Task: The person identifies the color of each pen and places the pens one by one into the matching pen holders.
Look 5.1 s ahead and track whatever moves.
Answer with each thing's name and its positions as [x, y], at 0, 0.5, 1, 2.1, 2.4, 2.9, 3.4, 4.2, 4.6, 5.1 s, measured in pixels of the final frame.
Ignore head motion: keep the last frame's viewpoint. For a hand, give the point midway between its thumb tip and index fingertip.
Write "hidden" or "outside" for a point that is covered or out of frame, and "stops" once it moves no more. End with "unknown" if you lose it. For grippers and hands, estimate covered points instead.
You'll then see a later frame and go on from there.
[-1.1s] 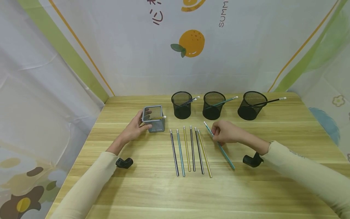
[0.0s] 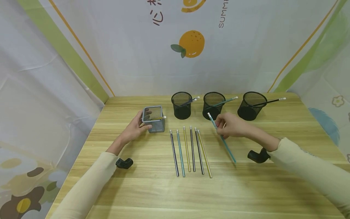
teal pencil: [222, 138] [223, 131] [224, 124] [230, 93] [236, 82] [230, 87] [222, 96] [211, 104] stops
right hand: [215, 130] [217, 123] [219, 117] [229, 90] [236, 79] [230, 81] [220, 91] [214, 101] [214, 103] [209, 111]

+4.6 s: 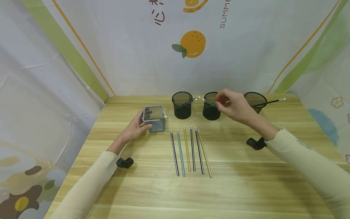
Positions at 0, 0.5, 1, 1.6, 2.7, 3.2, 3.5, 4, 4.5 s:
yellow pencil: [205, 153] [205, 153] [205, 153] [205, 153] [205, 153] [207, 153] [208, 153] [210, 152] [213, 152]
right hand: [214, 103] [210, 111] [207, 120] [203, 128] [203, 147] [204, 149] [205, 149] [206, 148] [208, 147]

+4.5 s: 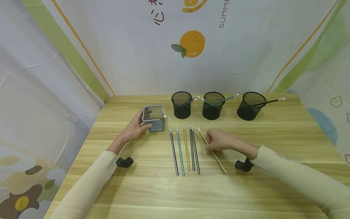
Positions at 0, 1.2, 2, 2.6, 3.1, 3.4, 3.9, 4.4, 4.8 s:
yellow pencil: [212, 151] [209, 142] [209, 131] [205, 113] [203, 104] [202, 100] [193, 95] [182, 93] [171, 98]
right hand: [208, 146] [206, 137] [206, 125] [204, 112] [202, 104] [200, 99] [191, 94] [179, 92] [168, 96]

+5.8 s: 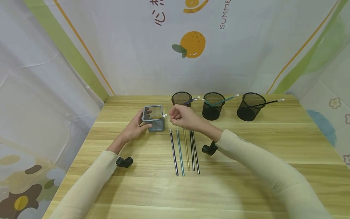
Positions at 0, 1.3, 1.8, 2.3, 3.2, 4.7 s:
black pencil: [196, 151] [196, 151] [196, 151] [196, 152] [199, 150] [213, 140]
right hand: [168, 118] [193, 139] [196, 146] [195, 147] [195, 144] [207, 137]

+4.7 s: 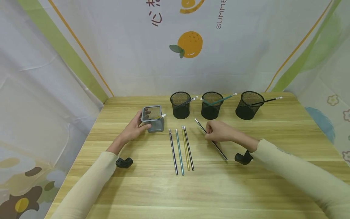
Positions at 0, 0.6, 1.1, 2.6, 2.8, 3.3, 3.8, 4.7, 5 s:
black pencil: [211, 139] [212, 134] [221, 128] [260, 85] [261, 85] [258, 92] [244, 102] stops
right hand: [206, 136] [207, 130] [217, 124] [261, 85] [262, 84] [260, 90] [254, 98] [241, 102] [232, 106]

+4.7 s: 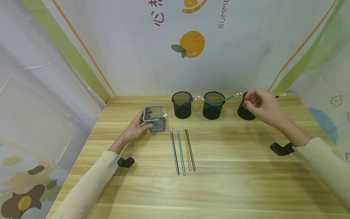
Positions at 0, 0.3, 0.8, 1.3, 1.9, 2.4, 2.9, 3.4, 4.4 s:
black pencil: [190, 148] [190, 148] [190, 148] [190, 148] [190, 148] [190, 148] [190, 149] [191, 148] [200, 147]
right hand: [243, 102] [234, 106] [219, 117] [209, 127] [203, 134] [193, 141] [188, 141] [189, 142] [194, 141]

